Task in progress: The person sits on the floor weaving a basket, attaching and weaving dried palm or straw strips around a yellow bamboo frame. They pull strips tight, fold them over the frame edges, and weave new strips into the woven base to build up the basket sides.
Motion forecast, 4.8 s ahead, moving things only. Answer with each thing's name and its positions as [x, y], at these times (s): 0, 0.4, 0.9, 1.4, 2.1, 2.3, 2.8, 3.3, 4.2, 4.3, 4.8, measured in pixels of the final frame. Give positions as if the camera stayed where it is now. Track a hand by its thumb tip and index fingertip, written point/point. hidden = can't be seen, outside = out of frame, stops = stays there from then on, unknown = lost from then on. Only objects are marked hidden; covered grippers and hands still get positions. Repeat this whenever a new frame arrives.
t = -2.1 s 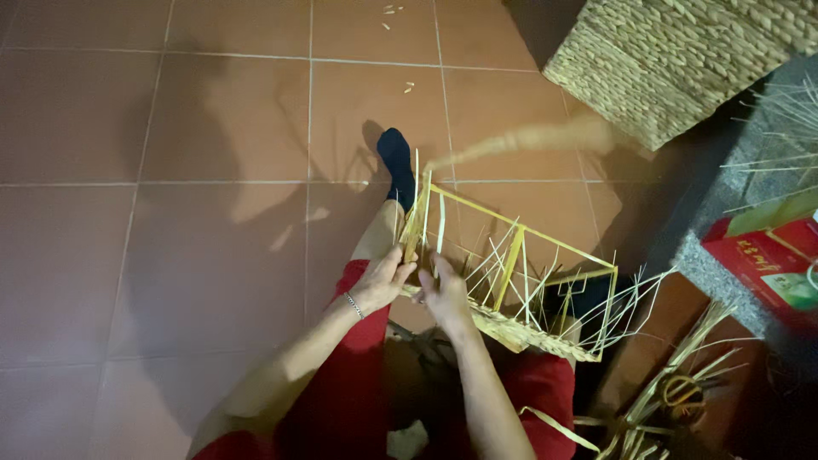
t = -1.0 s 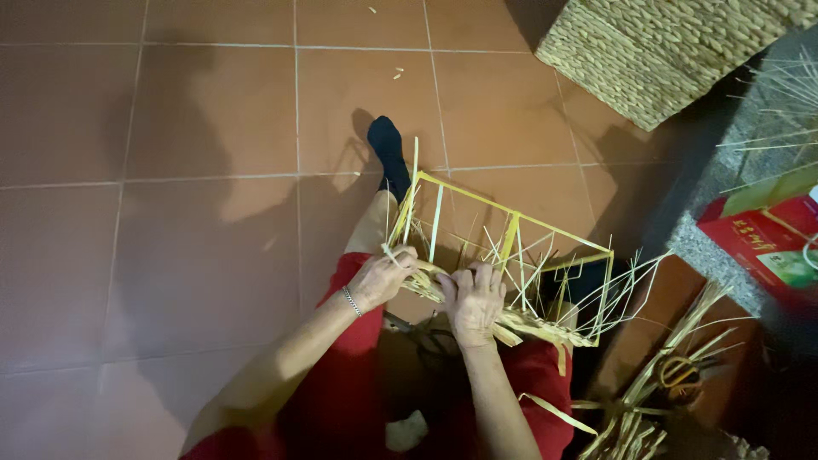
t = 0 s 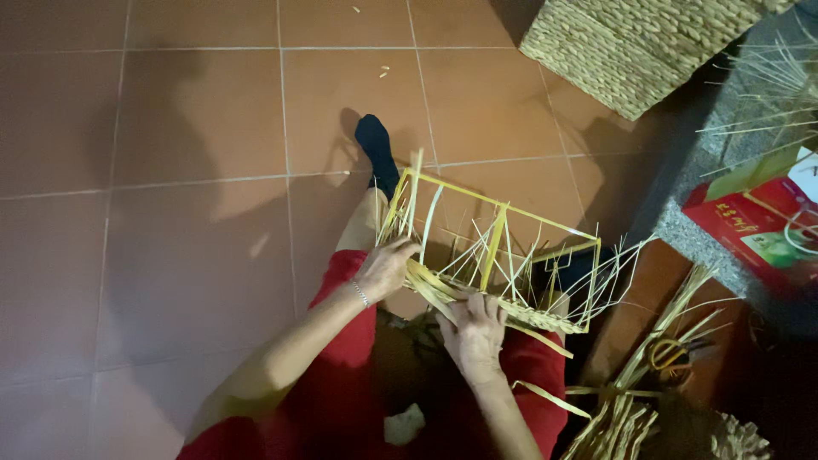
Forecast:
left hand: [405, 269]/[418, 251] [416, 274]/[419, 268] [400, 261]/[398, 240] [410, 273]/[431, 263] [422, 264]/[419, 254] [422, 259]/[422, 236] [419, 261]/[422, 239] [431, 279]/[430, 261] [431, 276]/[433, 267] [427, 280]/[434, 270] [432, 280]/[424, 276]
right hand: [444, 319]/[455, 308] [498, 304]/[463, 286] [415, 268]/[419, 255] [432, 292]/[421, 274] [439, 295]/[452, 301] [441, 294]/[455, 296] [454, 292]/[463, 290] [465, 282]/[484, 281] [436, 287]/[434, 279] [437, 284]/[434, 277] [457, 278]/[479, 282]

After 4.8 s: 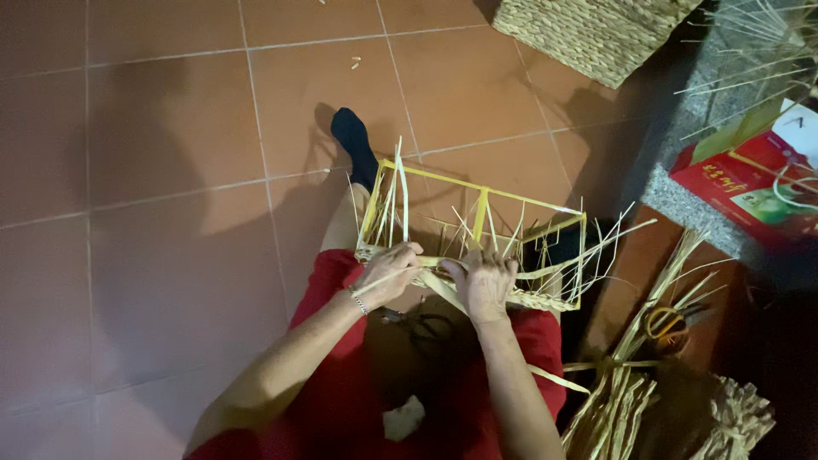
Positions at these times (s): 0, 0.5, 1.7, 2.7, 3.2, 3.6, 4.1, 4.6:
left hand: [421, 267]/[413, 264] [429, 254]/[420, 252] [434, 271]/[427, 268] [436, 277]/[440, 259] [441, 264]/[432, 262] [445, 255]/[434, 257] [440, 258]/[433, 254] [428, 253]/[425, 245]
right hand: [445, 262]/[467, 264] [452, 305]/[463, 316] [461, 284]/[476, 256] [432, 265]/[431, 258] [452, 270]/[474, 270] [453, 282]/[465, 285] [462, 331]/[472, 328] [490, 275]/[500, 275]

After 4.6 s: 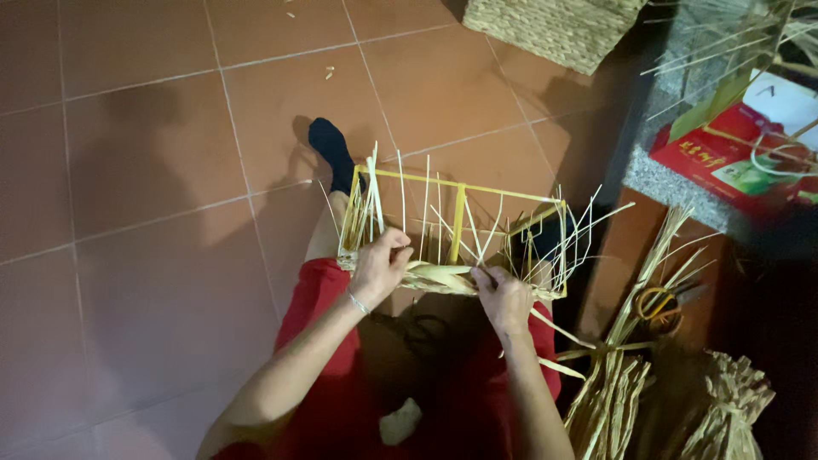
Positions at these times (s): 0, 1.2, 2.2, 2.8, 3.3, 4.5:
left hand: [412, 252]/[409, 245] [430, 267]/[434, 255] [437, 260]/[434, 255] [438, 261]/[437, 250] [437, 263]/[428, 236] [441, 250]/[437, 250]
right hand: [475, 269]/[485, 268] [445, 273]/[444, 266] [465, 290]/[473, 286] [512, 340]/[524, 349] [457, 291]/[464, 284] [466, 260]/[464, 257]

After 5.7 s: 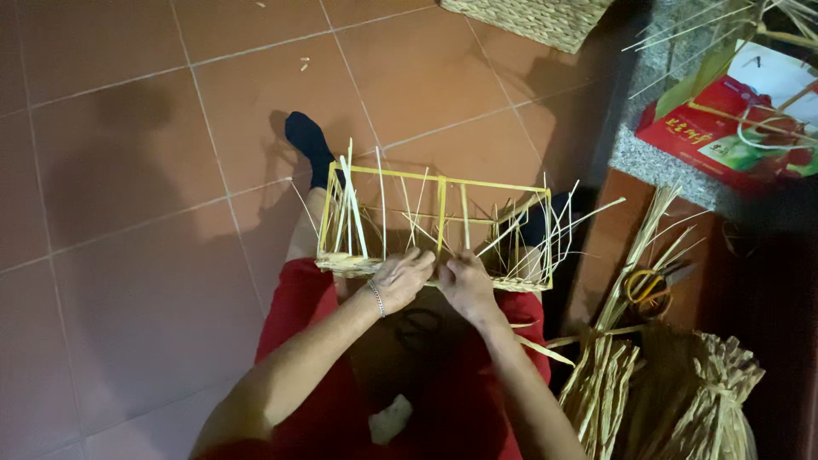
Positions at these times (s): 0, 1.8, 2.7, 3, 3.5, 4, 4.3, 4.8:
dried straw strip: hidden hidden hidden hidden [614, 435] [631, 415] [517, 376] [519, 303]
left hand: [413, 282]/[423, 271] [432, 209]/[430, 207] [399, 298]/[406, 279] [400, 298]/[406, 278] [400, 297]/[407, 279] [409, 294]/[415, 280] [441, 343]/[449, 327] [413, 277]/[417, 267]
right hand: [441, 266]/[445, 268] [440, 314]/[450, 300] [587, 422]/[592, 431] [592, 431]/[604, 440] [599, 418]/[605, 429] [626, 420]/[616, 416] [498, 369]/[499, 358] [473, 286]/[478, 280]

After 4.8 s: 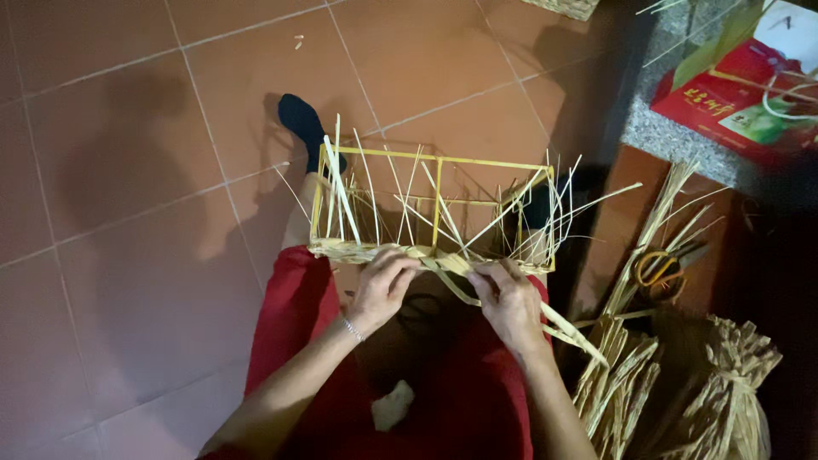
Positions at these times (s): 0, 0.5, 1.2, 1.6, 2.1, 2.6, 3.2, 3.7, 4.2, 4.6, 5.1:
yellow-framed partly woven basket: [435, 211] [435, 210] [434, 211] [434, 212] [433, 212] [433, 210] [433, 209] [432, 209] [428, 218] [410, 219] [413, 213]
dried straw strip: [518, 293] [524, 277] [524, 278] [527, 282] [536, 271] [484, 209] hidden hidden hidden hidden hidden
left hand: [410, 268]/[414, 258] [436, 259]/[436, 256] [425, 252]/[433, 252] [432, 260]/[439, 249] [437, 263]/[446, 249] [438, 247]/[434, 239] [435, 262]/[448, 236] [441, 263]/[434, 258] [438, 252]/[435, 246] [433, 255]/[427, 254] [432, 255]/[426, 251]
right hand: [471, 276]/[475, 270] [458, 263]/[463, 255] [467, 255]/[470, 252] [476, 255]/[478, 256] [473, 252]/[475, 249] [460, 251]/[466, 238] [452, 258]/[449, 249] [459, 250]/[480, 251] [464, 285]/[477, 285] [522, 378]/[521, 382] [628, 364]/[631, 369]

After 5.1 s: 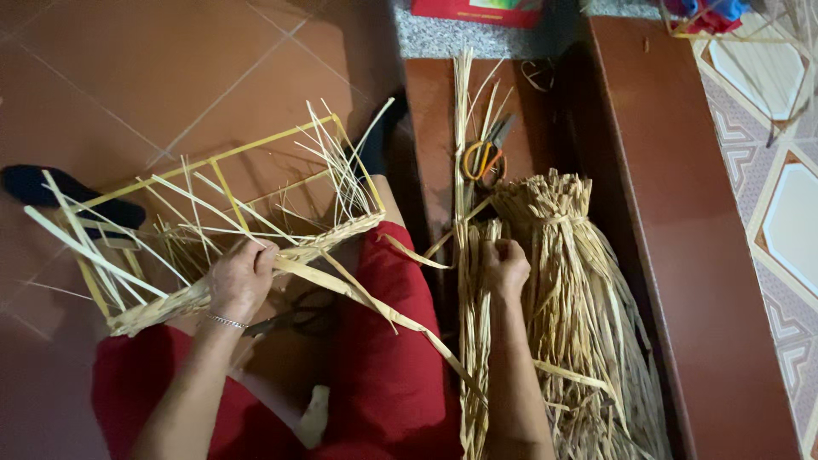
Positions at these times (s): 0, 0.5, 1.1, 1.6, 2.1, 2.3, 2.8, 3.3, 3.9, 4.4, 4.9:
yellow-framed partly woven basket: [230, 220] [242, 214] [241, 203] [246, 202] [248, 202] [247, 201] [246, 202] [250, 203] [250, 204] [245, 204] [243, 201]
dried straw strip: [493, 275] [472, 251] [335, 202] [329, 227] [355, 245] [373, 241] [373, 238] [377, 242] [385, 238] stops
left hand: [275, 248]/[269, 247] [281, 245]/[276, 242] [283, 254]/[274, 251] [285, 245]/[280, 248] [283, 227]/[273, 217] [281, 226]/[271, 214] [282, 230]/[241, 198] [286, 234]/[283, 215] [294, 233]/[291, 233] [299, 227]/[294, 228] [299, 225]/[295, 214]
right hand: [492, 241]/[496, 244] [468, 213]/[470, 209] [294, 244]/[303, 233] [297, 232]/[293, 215] [347, 256]/[347, 245] [391, 241]/[393, 237] [309, 217]/[300, 211] [333, 205]/[332, 203] [328, 262]/[329, 248] [321, 229]/[319, 212] [304, 232]/[294, 221]

